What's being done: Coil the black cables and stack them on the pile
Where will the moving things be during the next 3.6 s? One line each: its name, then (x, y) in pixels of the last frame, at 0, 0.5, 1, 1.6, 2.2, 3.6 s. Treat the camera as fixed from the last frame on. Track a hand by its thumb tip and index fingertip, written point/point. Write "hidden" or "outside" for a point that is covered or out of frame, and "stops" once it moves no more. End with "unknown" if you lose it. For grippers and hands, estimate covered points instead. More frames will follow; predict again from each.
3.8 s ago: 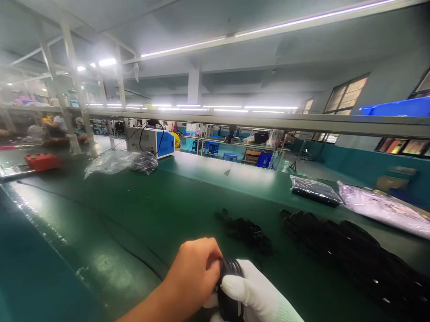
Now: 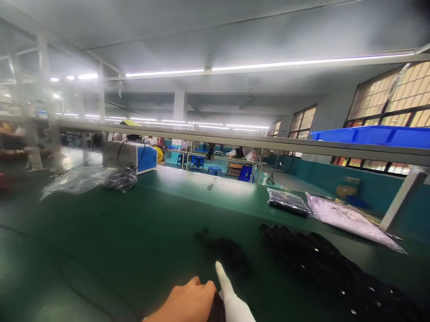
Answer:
black cable: (217, 309) (234, 312) (217, 313) (210, 296) (209, 296) (209, 302)
left hand: outside/(211, 304) (212, 313)/outside (206, 291)/(222, 287) (204, 266)/(205, 275) (205, 311)/(203, 308) (197, 275)/(207, 275)

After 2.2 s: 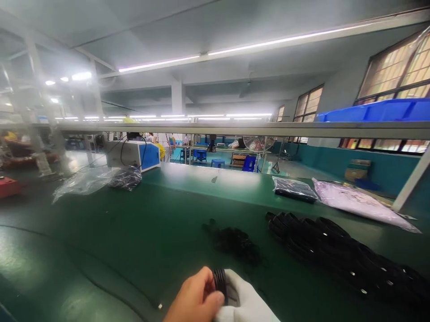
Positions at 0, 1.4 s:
left hand: (217, 298)/(214, 296) (207, 265)/(217, 264)
right hand: (217, 319)/(211, 282) (232, 285)/(209, 280)

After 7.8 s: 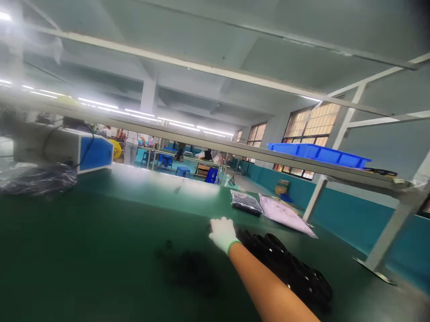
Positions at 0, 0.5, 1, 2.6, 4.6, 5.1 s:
black cable: (212, 230) (224, 235) stops
black cable: hidden hidden outside (176, 255) (211, 226) (217, 234)
right hand: (210, 233)/(213, 226) (217, 214)/(218, 211) outside (181, 260)/(175, 253) (209, 227)/(212, 223) (221, 215)/(221, 212)

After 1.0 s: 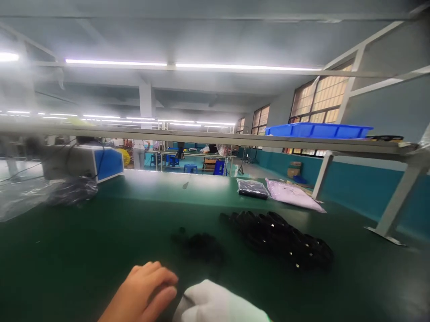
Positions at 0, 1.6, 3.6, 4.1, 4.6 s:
black cable: (181, 302) (185, 231) (218, 211) (224, 217) (224, 217)
right hand: (189, 321)/outside (190, 235)/(185, 231) (216, 211)/(218, 208) (223, 199)/(223, 196) (189, 308)/(182, 313)

